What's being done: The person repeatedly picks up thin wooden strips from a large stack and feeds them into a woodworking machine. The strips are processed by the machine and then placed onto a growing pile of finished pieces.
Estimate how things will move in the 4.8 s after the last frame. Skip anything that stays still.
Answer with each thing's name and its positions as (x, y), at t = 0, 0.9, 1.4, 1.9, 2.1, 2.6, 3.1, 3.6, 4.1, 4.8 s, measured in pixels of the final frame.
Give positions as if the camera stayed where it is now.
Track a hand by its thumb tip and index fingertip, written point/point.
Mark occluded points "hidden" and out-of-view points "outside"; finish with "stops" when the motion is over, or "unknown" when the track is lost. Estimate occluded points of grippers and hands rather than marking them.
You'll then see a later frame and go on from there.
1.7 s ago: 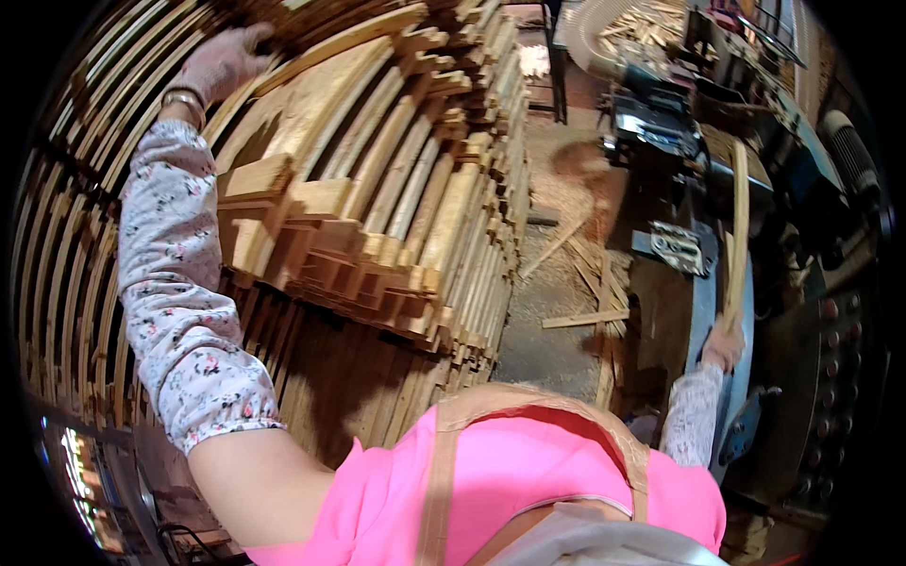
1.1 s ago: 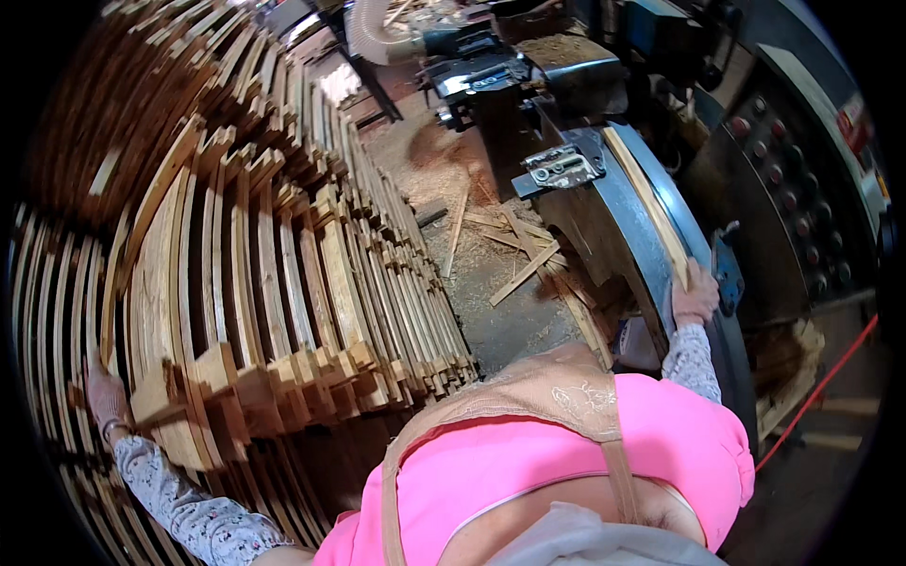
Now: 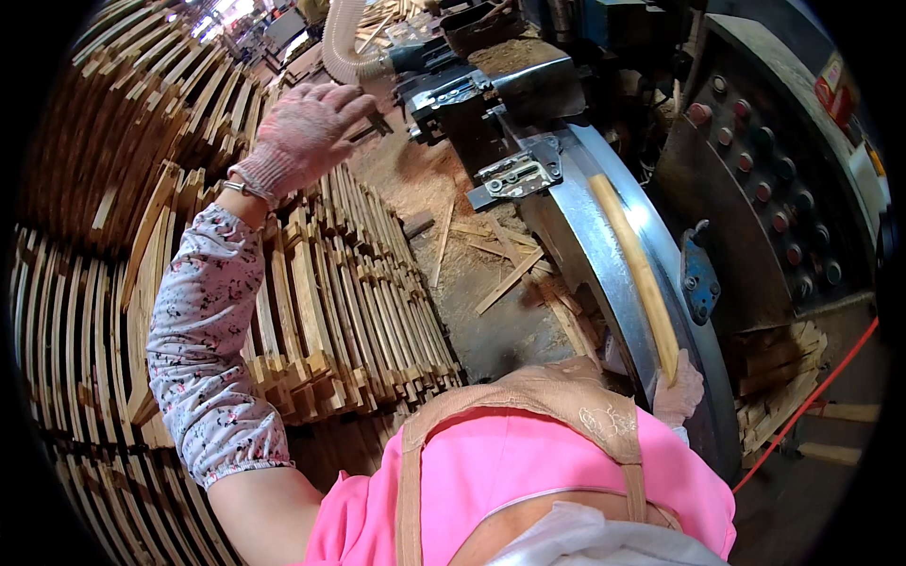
curved wooden strip: (637, 269) (637, 264) (587, 167) hidden hidden hidden hidden hidden hidden hidden
curved wooden strip: (146, 226) (175, 174) (287, 143) (571, 140) (628, 262) (556, 106) (627, 224) (576, 161) (575, 147) hidden
curved wooden strip: hidden hidden hidden hidden hidden hidden (129, 321) (101, 310) (489, 174) (561, 118)
left hand: (348, 143)/(369, 96) (184, 172)/(174, 169) outside outside (365, 16)/outside (109, 231)/(99, 202) (131, 371)/(119, 354) (99, 361)/(83, 327) (456, 175)/(497, 144) (156, 250)/(153, 197)
right hand: (666, 366)/(686, 343) (669, 359)/(683, 339) (615, 210)/(618, 194) (615, 283)/(637, 250) (660, 353)/(677, 324) (597, 182)/(607, 164) (669, 320)/(680, 299) (602, 202)/(605, 185) (585, 273)/(592, 228) (594, 198)/(609, 174)

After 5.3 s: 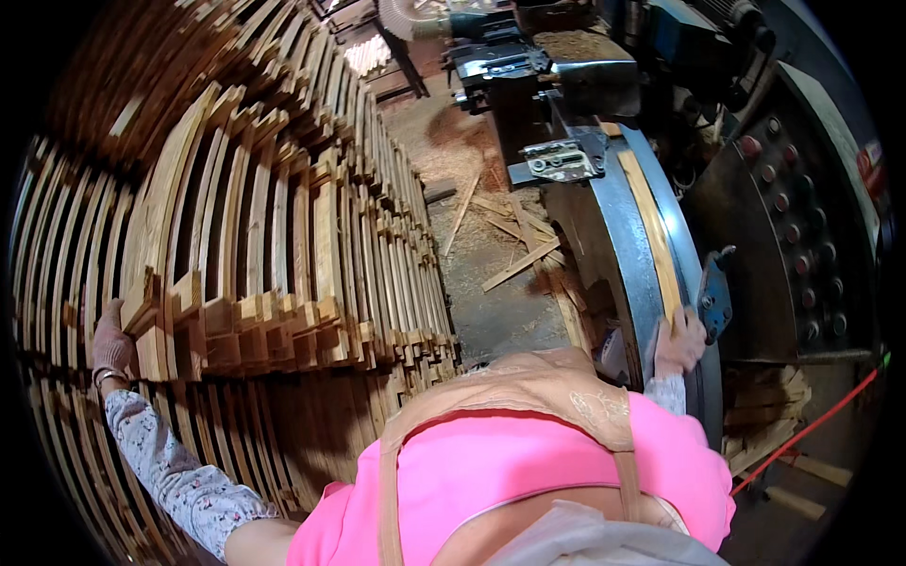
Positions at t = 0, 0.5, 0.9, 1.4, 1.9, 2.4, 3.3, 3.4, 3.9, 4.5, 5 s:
curved wooden strip: (651, 233) (629, 148) (635, 140) hidden hidden hidden hidden hidden hidden hidden hidden
curved wooden strip: (132, 255) (360, 134) (587, 184) (650, 133) (656, 258) (640, 171) hidden hidden hidden hidden hidden
curved wooden strip: hidden hidden hidden (193, 116) (189, 124) (287, 117) (640, 142) (619, 120) (664, 280) (643, 176) (643, 176)
curved wooden strip: hidden hidden hidden hidden hidden hidden (182, 130) (179, 133) (181, 143) (338, 128) (643, 270)
left hand: (117, 325)/(119, 291) (297, 106)/(297, 101) (545, 154)/(576, 131) (200, 153)/(186, 145) (186, 167)/(179, 145) (331, 106)/(356, 84) (183, 174)/(169, 154) (176, 178)/(168, 153) (172, 194)/(168, 155) (440, 140)/(444, 139) (219, 115)/(225, 57)
right hand: (667, 320)/(680, 309) (615, 174)/(613, 165) (611, 305)/(634, 270) (658, 233)/(678, 215) (666, 354)/(681, 333) (646, 226)/(658, 211) (654, 244)/(677, 225) (642, 204)/(663, 186) (674, 366)/(690, 350) (610, 200)/(616, 178) (656, 373)/(677, 347)

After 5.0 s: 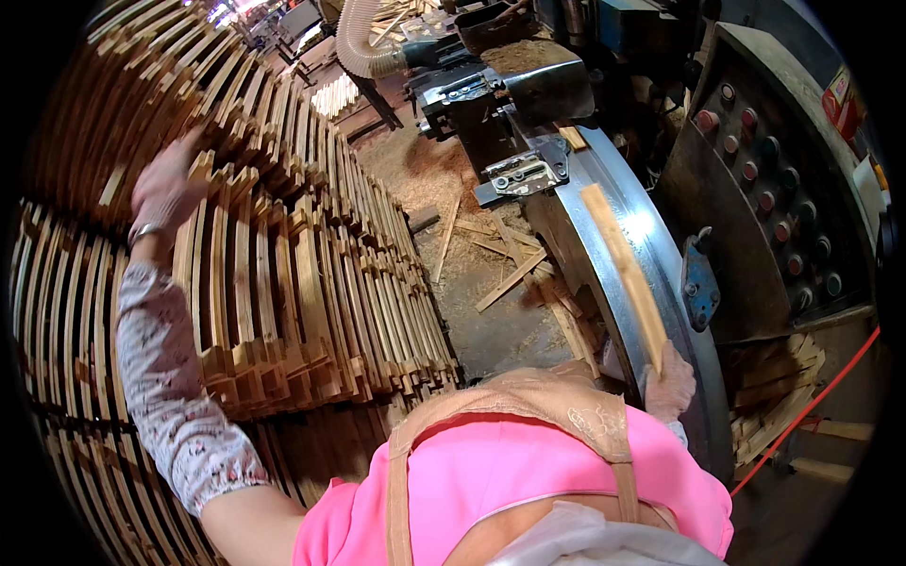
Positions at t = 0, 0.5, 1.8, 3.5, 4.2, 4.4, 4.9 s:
curved wooden strip: (626, 269) (608, 122) (591, 158) hidden hidden hidden hidden
curved wooden strip: hidden (165, 209) (483, 180) (605, 165) hidden hidden hidden
curved wooden strip: hidden hidden hidden (236, 178) (632, 234) (585, 137) (650, 261)
left hand: (198, 179)/(196, 126) (161, 258)/(152, 246) (383, 155)/(413, 107) (222, 179)/(244, 149) (288, 162)/(304, 105) (260, 152)/(271, 99) (153, 306)/(138, 290)
right hand: (652, 369)/(670, 340) (640, 205)/(652, 187) (574, 293)/(581, 249) (603, 210)/(620, 190) (659, 338)/(679, 312) (628, 229)/(644, 206) (667, 350)/(683, 327)

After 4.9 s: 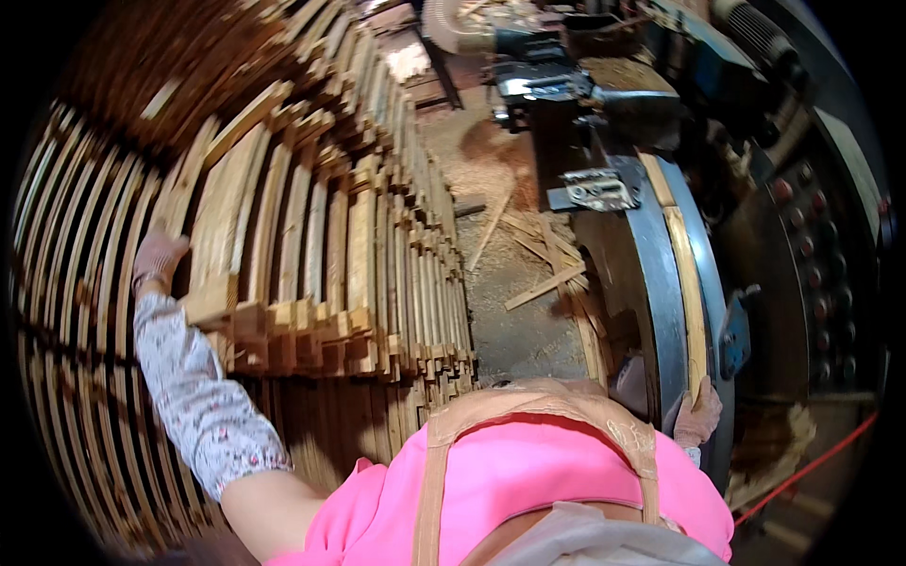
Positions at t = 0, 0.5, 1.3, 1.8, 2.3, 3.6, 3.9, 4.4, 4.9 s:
curved wooden strip: (689, 297) (659, 206) hidden hidden hidden hidden hidden hidden hidden
curved wooden strip: (178, 195) (234, 139) (692, 288) (661, 185) (669, 238) hidden hidden hidden hidden
curved wooden strip: hidden hidden hidden hidden (178, 195) (659, 154) (669, 227) (669, 226) (678, 198)
curved wooden strip: hidden hidden hidden hidden hidden hidden (166, 201) (173, 203) (498, 153)
left hand: (171, 249)/(156, 229) (188, 204)/(195, 146) (353, 97)/(380, 39) (185, 193)/(174, 159) (166, 257)/(157, 220) (287, 103)/(298, 56) (167, 233)/(155, 201) (165, 260)/(157, 220) (495, 144)/(549, 129)
right hand: (688, 385)/(707, 366) (671, 263)/(687, 243) (687, 384)/(711, 364) (671, 277)/(686, 256) (687, 327)/(705, 305) (674, 249)/(690, 232) (683, 323)/(700, 305) (683, 307)/(699, 291) (612, 263)/(625, 216)

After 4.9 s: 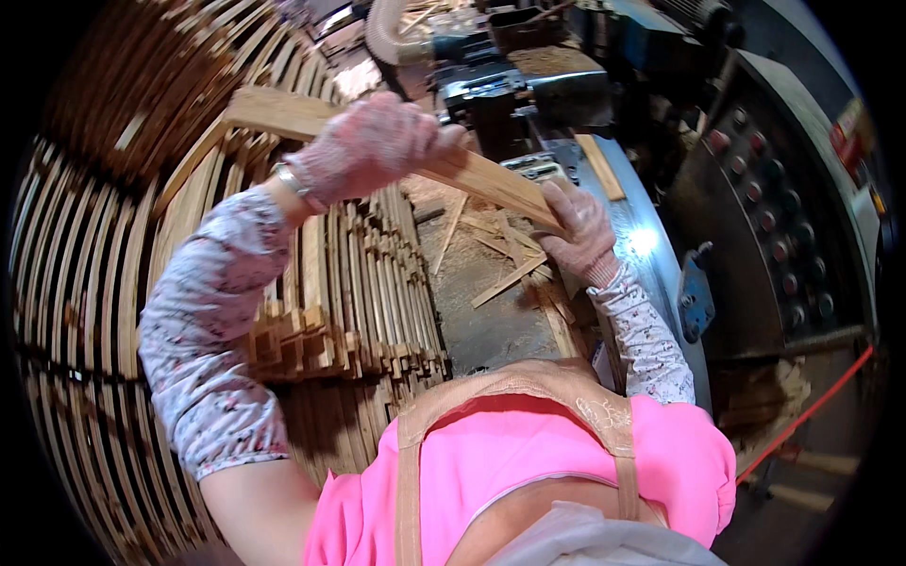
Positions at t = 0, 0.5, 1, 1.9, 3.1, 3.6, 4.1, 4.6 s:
curved wooden strip: (411, 149) (620, 202) (608, 173) (603, 170) hidden hidden hidden hidden
curved wooden strip: hidden hidden hidden hidden (548, 187) (591, 143) (630, 252) (599, 181)
curved wooden strip: hidden hidden hidden hidden hidden hidden (131, 262) (162, 194)
left hand: (403, 141)/(448, 118) (701, 373)/(741, 267) (611, 502)/(710, 459) (172, 182)/(164, 150) (466, 141)/(504, 113) (256, 124)/(273, 79) (137, 305)/(127, 289) (132, 276)/(129, 224)
right hand: (543, 238)/(547, 190) (658, 366)/(677, 347) (637, 261)/(649, 250) (625, 222)/(626, 217) (618, 322)/(630, 294) (631, 240)/(644, 225) (654, 349)/(670, 330) (618, 237)/(633, 214)

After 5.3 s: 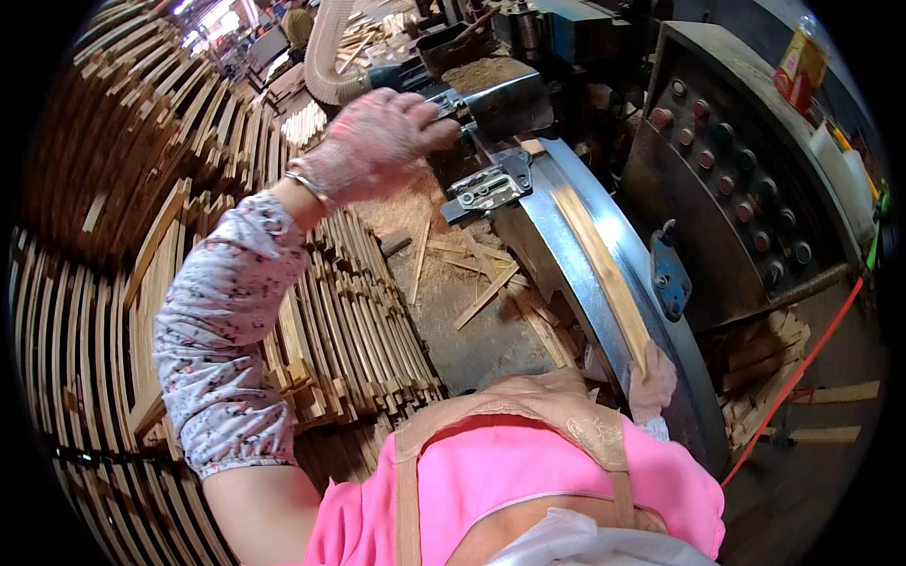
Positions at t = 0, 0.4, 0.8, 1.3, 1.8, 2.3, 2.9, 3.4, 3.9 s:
curved wooden strip: (602, 269) (579, 152) (613, 243) (568, 194) (528, 164) hidden hidden hidden hidden
curved wooden strip: hidden hidden (112, 328) (114, 342) (302, 207) (593, 235) (590, 243) (562, 181) (557, 160)
curved wooden strip: (153, 238) (153, 238) (153, 238) (153, 238) (153, 238) (153, 238) (146, 244) (228, 186) (490, 96)
left hand: (422, 167)/(444, 124) (201, 210)/(206, 170) (126, 356)/(109, 344) (116, 384)/(104, 359) (261, 204)/(297, 164) (285, 178)/(299, 130) (181, 210)/(172, 185) (257, 52)/(257, 53) outside
right hand: (634, 355)/(648, 334) (601, 221)/(610, 208) (648, 331)/(658, 314) (615, 262)/(618, 259) (468, 252)/(451, 208) (631, 328)/(642, 301) (631, 330)/(639, 306) (590, 243)/(592, 222) (532, 242)/(556, 197)

